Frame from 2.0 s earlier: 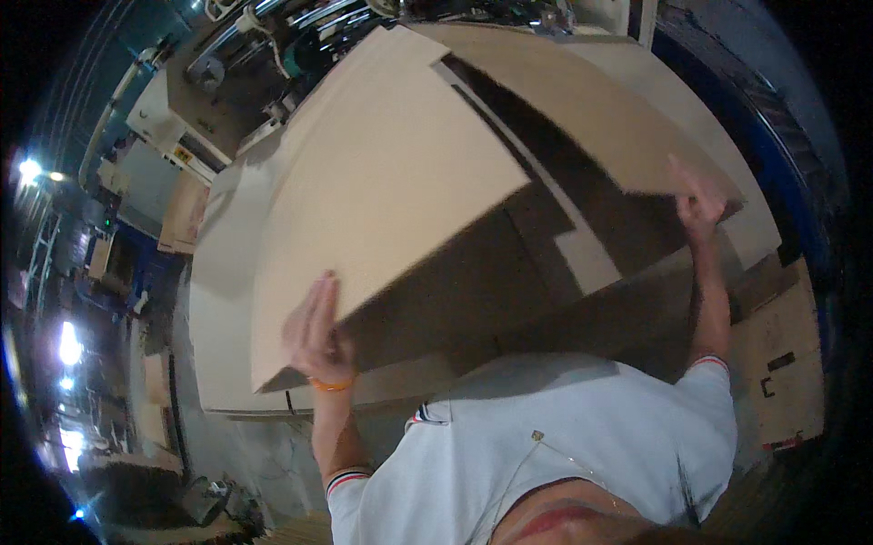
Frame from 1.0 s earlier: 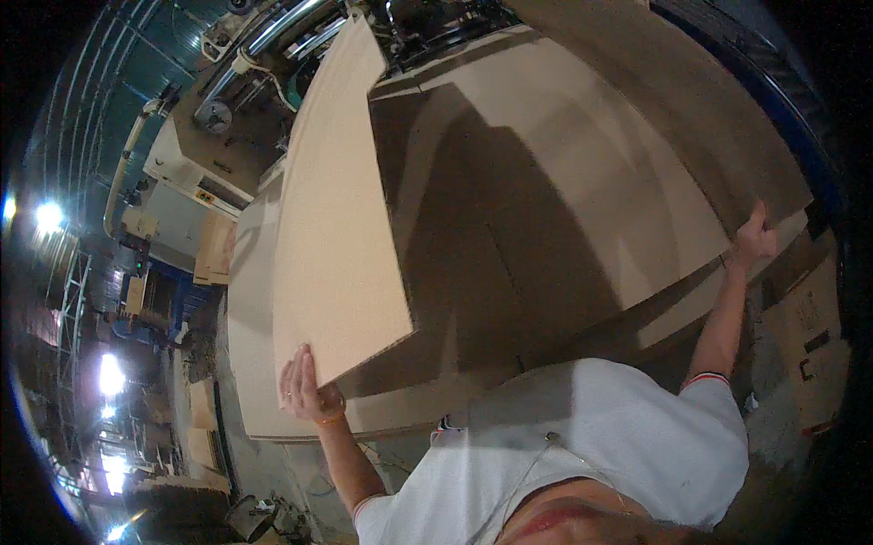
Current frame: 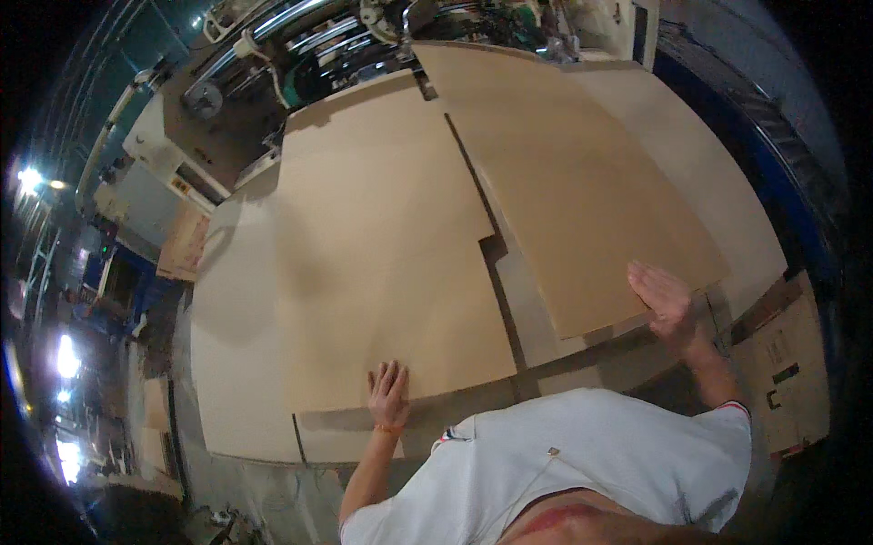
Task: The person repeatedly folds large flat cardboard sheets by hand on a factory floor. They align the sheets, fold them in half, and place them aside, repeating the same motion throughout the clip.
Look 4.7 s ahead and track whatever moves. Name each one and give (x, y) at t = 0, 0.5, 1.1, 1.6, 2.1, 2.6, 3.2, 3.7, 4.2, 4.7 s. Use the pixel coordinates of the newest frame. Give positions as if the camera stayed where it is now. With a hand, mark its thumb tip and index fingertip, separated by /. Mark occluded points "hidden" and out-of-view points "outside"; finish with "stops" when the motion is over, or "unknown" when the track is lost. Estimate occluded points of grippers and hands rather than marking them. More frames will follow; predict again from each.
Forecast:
large slotted cardboard sheet: (471, 211) (465, 197) (458, 178) (449, 160) (445, 119) (443, 112) (430, 92) (407, 76) stops
large slotted cardboard sheet: (239, 327) (239, 327) (239, 327) (239, 327) (239, 327) (239, 327) (239, 327) (239, 327) (239, 327) (444, 273)
left hand: (405, 383)/(406, 369) (408, 367)/(408, 354) (415, 341)/(416, 327) (416, 341)/(398, 310) (394, 297)/(380, 272) (373, 257)/(379, 242) (338, 173)/(336, 156) (333, 324)/(318, 309) (299, 429)/(284, 439) (269, 422)/(266, 440)
right hand: (643, 296)/(634, 280) (613, 309)/(605, 301) (604, 283)/(596, 274) (570, 302)/(581, 261) (572, 246)/(580, 218) (559, 198)/(551, 190) (521, 115)/(511, 105) (532, 216)/(531, 204) (581, 354)/(579, 347) (635, 374)/(649, 367)

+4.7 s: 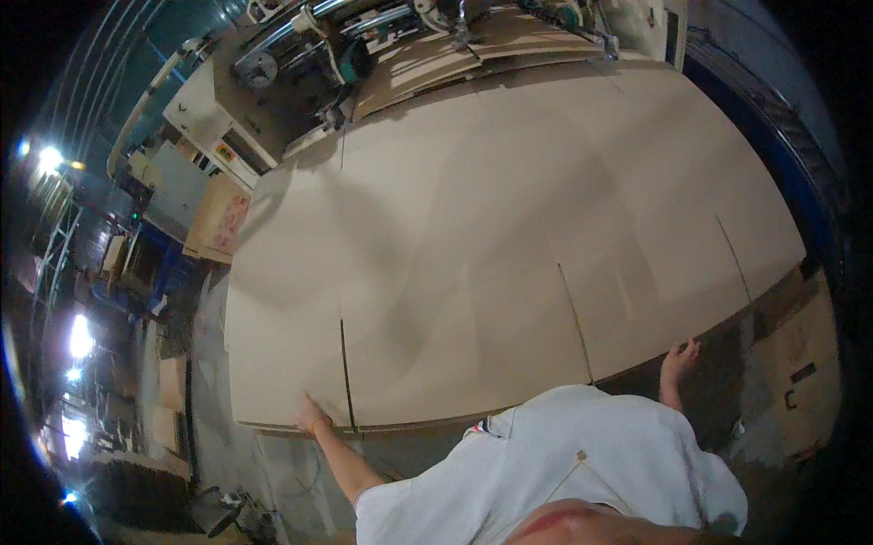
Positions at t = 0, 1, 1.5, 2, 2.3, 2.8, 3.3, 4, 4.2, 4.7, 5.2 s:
large slotted cardboard sheet: (525, 218) (451, 261) (499, 229) (512, 225) (514, 226) (563, 208) (566, 222) (568, 237) (562, 238) (560, 201) (547, 207)
left hand: (308, 390)/(301, 411) (286, 413)/(280, 404) (422, 418)/(424, 385) (396, 400)/(385, 380) (265, 384)/(253, 373) (158, 315)/(154, 310) (206, 358)/(194, 348) (226, 402)/(216, 381) (221, 438)/(208, 419) (219, 408)/(214, 400) (277, 346)/(263, 335)
right hand: (678, 342)/(690, 336) (628, 267)/(635, 262) (508, 110)/(503, 127) (523, 135)/(504, 151) (699, 272)/(717, 269) (725, 293)/(724, 296) (728, 315)/(722, 310) (735, 325)/(730, 317) (728, 333)/(725, 323) (719, 312)/(714, 308) (768, 329)/(757, 334)

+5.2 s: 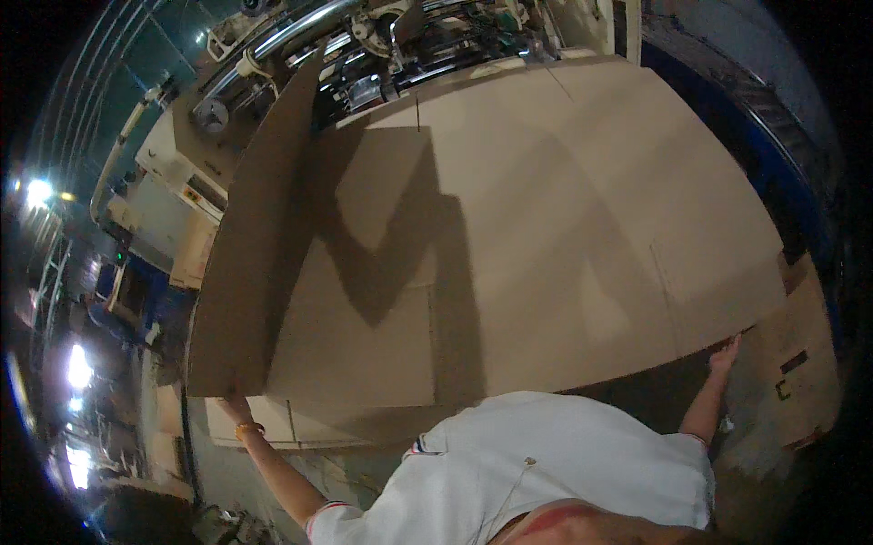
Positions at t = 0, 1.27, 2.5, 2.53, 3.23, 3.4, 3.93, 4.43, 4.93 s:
large slotted cardboard sheet: (450, 238) (423, 209) (412, 140) (412, 139) (404, 117) (403, 113) (409, 107) (401, 86) (401, 86)
left hand: (231, 376)/(220, 367) (375, 343)/(375, 326) (403, 262)/(405, 245) (408, 265)/(406, 247) (368, 262)/(359, 245) (364, 243)/(363, 230) (345, 192)/(348, 176) (348, 195)/(343, 173) (299, 401)/(278, 404)
right hand: (738, 332)/(727, 336) (638, 267)/(627, 245) (594, 172)/(582, 162) (593, 175)/(583, 164) (542, 210)/(541, 193) (538, 188)/(535, 173) (508, 133)/(500, 119) (491, 141)/(486, 125) (561, 274)/(560, 263)

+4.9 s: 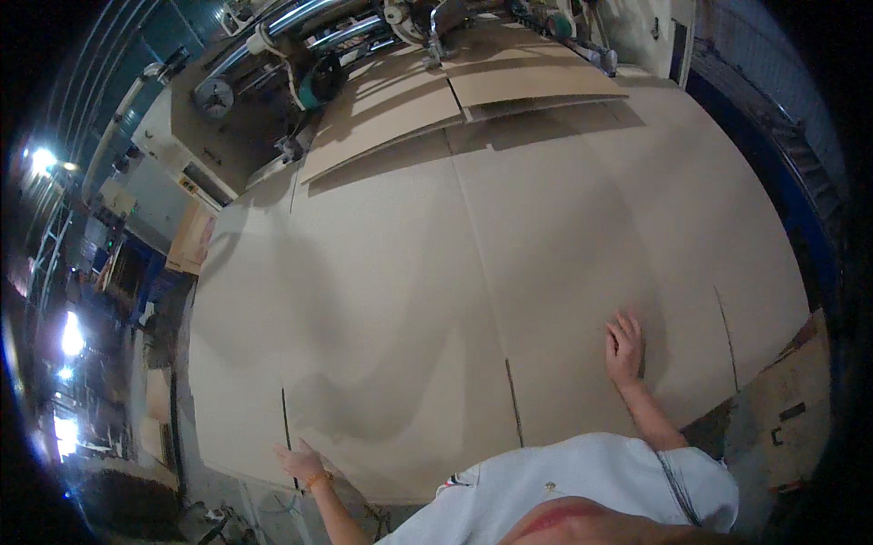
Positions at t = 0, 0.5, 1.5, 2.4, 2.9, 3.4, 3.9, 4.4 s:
large slotted cardboard sheet: (484, 266) (463, 287) (424, 332) (452, 269) (477, 295) (477, 280) (468, 294) (479, 271)
left hand: (303, 439)/(280, 440) (279, 440)/(272, 449) (218, 467)/(215, 463) (370, 494)/(363, 473) (289, 479)/(278, 464) (125, 408)/(119, 399) (134, 467)/(123, 452) (202, 387)/(196, 379)
right hand: (609, 337)/(610, 324) (665, 392)/(685, 379) (645, 390)/(670, 385) (457, 192)/(456, 203) (573, 264)/(567, 273) (723, 389)/(726, 386) (746, 367)/(742, 357) (671, 441)/(655, 432)

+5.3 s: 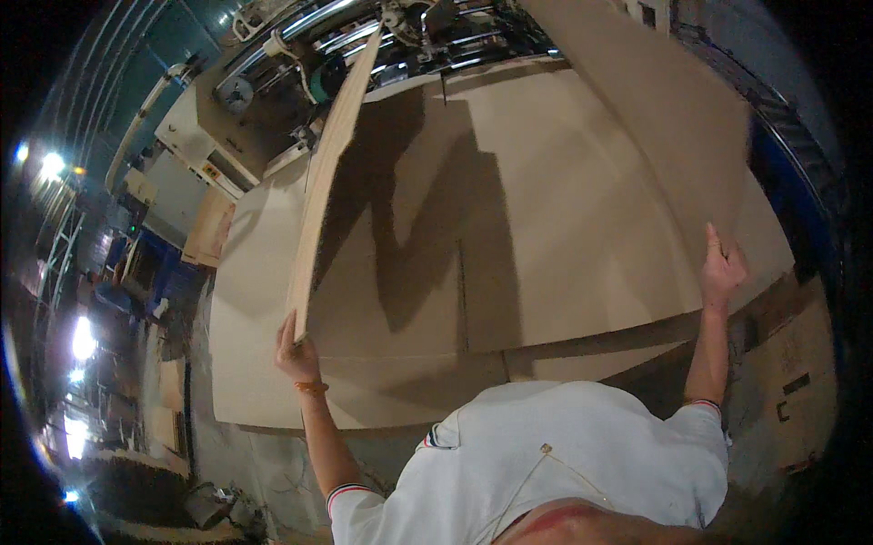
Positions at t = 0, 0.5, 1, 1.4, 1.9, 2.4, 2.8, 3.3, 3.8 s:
large slotted cardboard sheet: (464, 218) (461, 181) (479, 186) (483, 195) (486, 200) (491, 242) (493, 250) (504, 258) (495, 233)
left hand: (301, 330)/(293, 311) (378, 342)/(380, 315) (437, 336)/(441, 314) (460, 345)/(469, 323) (464, 348)/(469, 325) (462, 398)/(465, 377) (454, 412)/(460, 392) (421, 415)/(428, 397) (311, 306)/(307, 319)
right hand: (716, 232)/(721, 228) (656, 270)/(648, 254) (649, 279)/(639, 263) (627, 297)/(613, 284) (628, 303)/(615, 288) (635, 363)/(620, 344) (627, 386)/(615, 371) (653, 378)/(647, 362) (697, 213)/(701, 224)

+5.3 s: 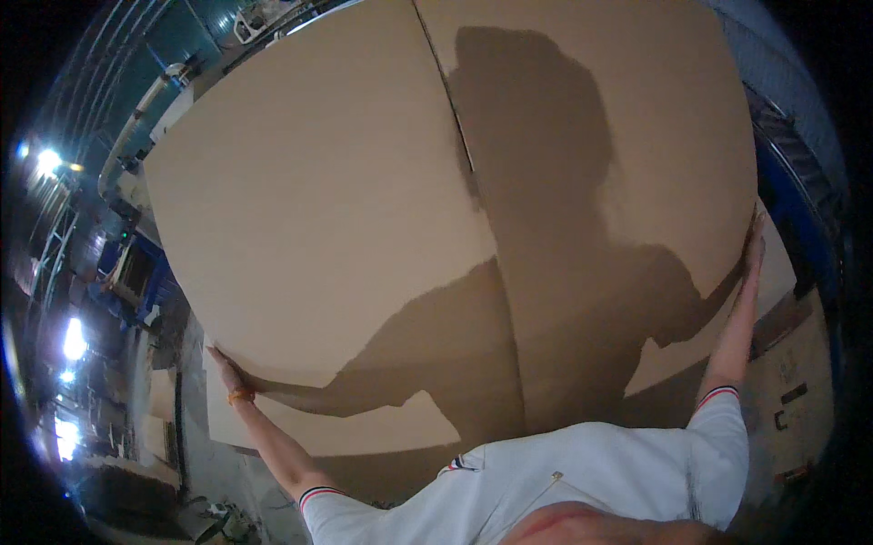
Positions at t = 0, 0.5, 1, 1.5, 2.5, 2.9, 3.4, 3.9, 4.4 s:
large slotted cardboard sheet: (484, 225) (492, 225) (473, 256) (501, 323) (502, 282) (496, 254) (504, 233) (490, 184) (485, 178)
left hand: (206, 347)/(225, 338) (230, 384)/(244, 374) (227, 402)/(238, 398) (330, 356)/(308, 338) (462, 465)/(452, 427) (454, 417)/(458, 399) (459, 395)/(472, 374) (464, 337)/(475, 316) (442, 348)/(432, 318)
right hand: (761, 214)/(746, 212) (765, 254)/(744, 251) (771, 275)/(766, 272) (665, 255)/(684, 243) (607, 447)/(615, 413) (624, 384)/(632, 349) (660, 346)/(660, 314) (623, 300)/(622, 267) (622, 301)/(635, 262)

